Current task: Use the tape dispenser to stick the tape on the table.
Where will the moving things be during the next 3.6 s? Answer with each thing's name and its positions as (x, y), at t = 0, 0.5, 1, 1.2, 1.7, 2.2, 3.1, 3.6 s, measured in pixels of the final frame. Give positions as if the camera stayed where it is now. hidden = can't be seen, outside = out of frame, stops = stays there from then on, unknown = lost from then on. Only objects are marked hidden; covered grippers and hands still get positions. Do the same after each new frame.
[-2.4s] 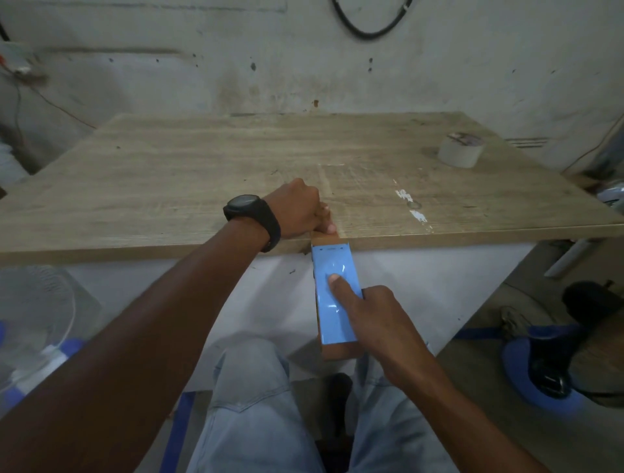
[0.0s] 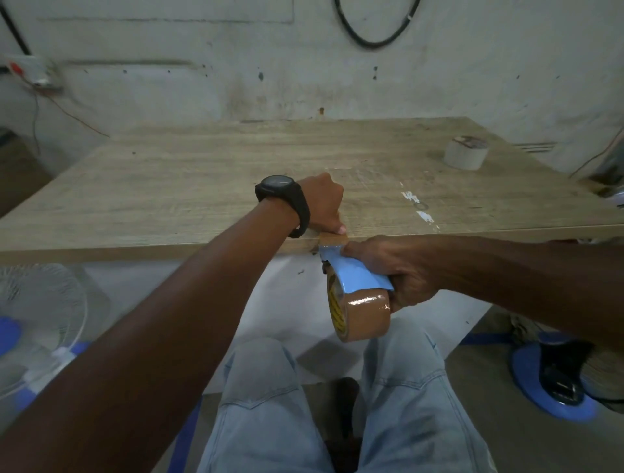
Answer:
blue tape dispenser with brown tape roll: hidden hidden (328, 378) (334, 334) (346, 301) (367, 178) (342, 153) (353, 156)

